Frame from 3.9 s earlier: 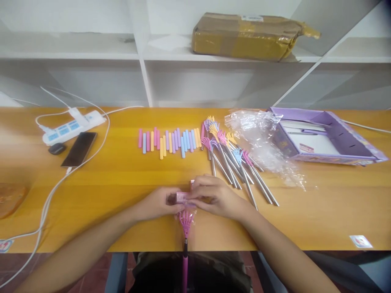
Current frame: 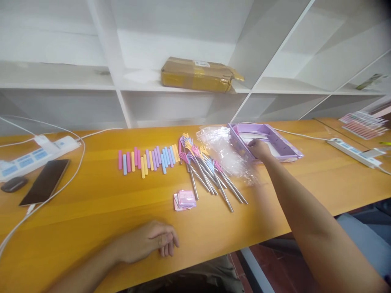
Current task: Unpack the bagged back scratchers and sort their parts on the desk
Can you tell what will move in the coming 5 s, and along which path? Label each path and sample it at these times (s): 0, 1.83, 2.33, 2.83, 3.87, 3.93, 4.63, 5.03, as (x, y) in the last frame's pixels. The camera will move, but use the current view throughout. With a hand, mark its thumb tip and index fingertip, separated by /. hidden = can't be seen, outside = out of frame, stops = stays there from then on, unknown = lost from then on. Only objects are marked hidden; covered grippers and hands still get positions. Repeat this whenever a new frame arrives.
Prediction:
left hand: (174, 234)/(178, 251) (178, 240)/(177, 253) (178, 242)/(177, 253) (179, 240)/(177, 253) (151, 238)/(165, 236) (152, 236)/(164, 234) (136, 182)/(138, 184) (133, 178)/(136, 180)

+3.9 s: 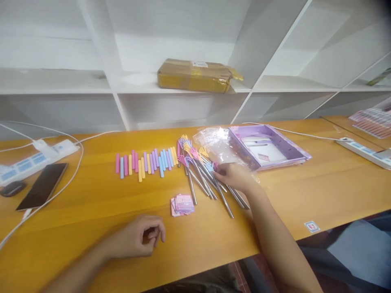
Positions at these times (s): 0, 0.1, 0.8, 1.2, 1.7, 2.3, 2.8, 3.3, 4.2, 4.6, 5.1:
telescopic metal scratcher with pink claw: (233, 189) (233, 189) hidden hidden hidden (245, 193) (226, 188) (226, 180) (232, 174) (219, 172) (209, 182)
pink handle sleeve: (117, 163) (117, 163) (117, 163) (117, 163) (117, 163) (117, 163) (117, 163) (117, 163) (110, 164) (163, 194) (164, 199)
left hand: (146, 245)/(160, 243) (147, 242)/(160, 240) (132, 185)/(134, 187) (129, 182)/(132, 184) (133, 183)/(135, 185) (131, 183)/(134, 184) (134, 186)/(137, 187) (132, 185)/(136, 187) (110, 166)/(110, 165) (154, 194)/(160, 198) (162, 203)/(168, 196)
right hand: (213, 171)/(223, 177) (213, 171)/(222, 177) (207, 173)/(214, 174) (204, 168)/(205, 163) (208, 158)/(207, 160) (244, 199)/(248, 196) (228, 196)/(225, 189) (226, 188)/(226, 178) (223, 175)/(219, 179) (211, 169)/(202, 177) (203, 177)/(195, 187)

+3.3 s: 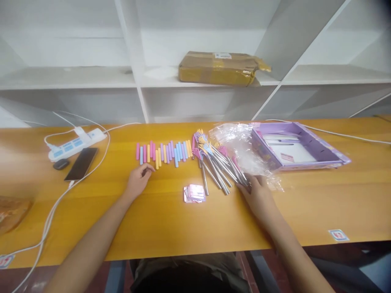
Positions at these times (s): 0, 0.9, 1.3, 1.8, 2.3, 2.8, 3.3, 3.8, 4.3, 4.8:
telescopic metal scratcher with pink claw: (239, 173) (242, 164) (232, 162) (222, 172) (217, 175) (201, 170) (199, 181) (191, 189) (190, 190) (189, 193)
pink handle sleeve: (137, 151) (130, 150) (177, 179) (177, 184) (174, 183) (169, 181) (170, 188) (170, 195) stops
left hand: (149, 170)/(152, 172) (131, 152)/(131, 152) (170, 178)/(174, 183) (176, 187)/(181, 183) (172, 186)/(179, 180) (168, 182)/(175, 179) (172, 189)/(174, 186) (173, 196)/(175, 192) stops
right hand: (238, 182)/(240, 173) (238, 167)/(233, 171) (225, 159)/(215, 168) (217, 167)/(208, 176) (207, 171)/(200, 181) (230, 156)/(217, 161) (216, 165)/(214, 178) (202, 180)/(203, 188) (195, 186)/(197, 190) (198, 197)/(196, 192)

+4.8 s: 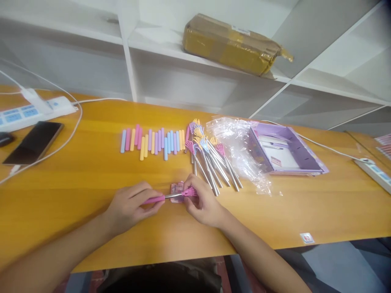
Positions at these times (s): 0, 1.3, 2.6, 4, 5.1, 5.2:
telescopic metal scratcher with pink claw: (177, 195) (173, 217) (203, 201) (193, 221) (173, 234) (173, 231)
pink handle sleeve: (153, 199) hidden (66, 193) hidden hidden hidden
left hand: (160, 199)/(160, 196) (163, 220)/(158, 219) (91, 192)/(92, 193) (111, 233)/(120, 222) (160, 235)/(157, 233) (160, 235)/(157, 234)
right hand: (186, 199)/(185, 195) (182, 217)/(179, 217) unknown

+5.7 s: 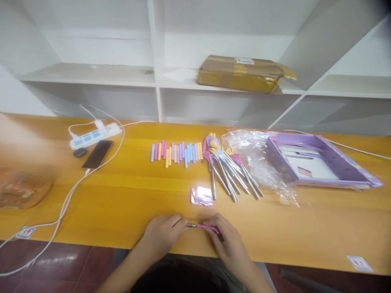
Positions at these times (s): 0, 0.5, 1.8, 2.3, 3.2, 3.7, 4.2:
telescopic metal scratcher with pink claw: (196, 225) (202, 208) (212, 211) (225, 213) (198, 211) (186, 206) (191, 210)
pink handle sleeve: hidden hidden (128, 204) (135, 208) (180, 214) (170, 213) (174, 214)
left hand: (185, 227)/(181, 227) (140, 206)/(142, 203) (126, 207)/(134, 202) (133, 209)/(142, 206) (177, 214)/(187, 211) (171, 216)/(176, 210) (173, 218)/(180, 210)
right hand: (209, 227)/(203, 227) (271, 219)/(263, 217) (298, 218)/(296, 216) (316, 219)/(312, 218) (219, 212)/(210, 206) (273, 169)/(269, 175) (224, 206)/(219, 189)

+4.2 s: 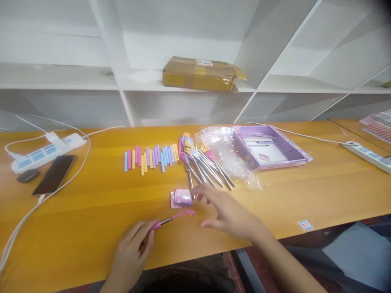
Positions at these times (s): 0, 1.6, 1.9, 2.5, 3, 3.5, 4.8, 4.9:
telescopic metal scratcher with pink claw: (170, 219) (198, 198) (191, 203) (185, 206) (180, 208) hidden (170, 216) (175, 237)
pink handle sleeve: (153, 228) (139, 207) (169, 209) (166, 214) (164, 218) hidden (185, 224) (190, 244)
long clear plastic bag: hidden hidden hidden hidden (245, 153) (173, 188) (111, 201) (114, 202)
left hand: (152, 232)/(159, 222) (131, 217)/(147, 204) (167, 211)/(174, 208) unknown

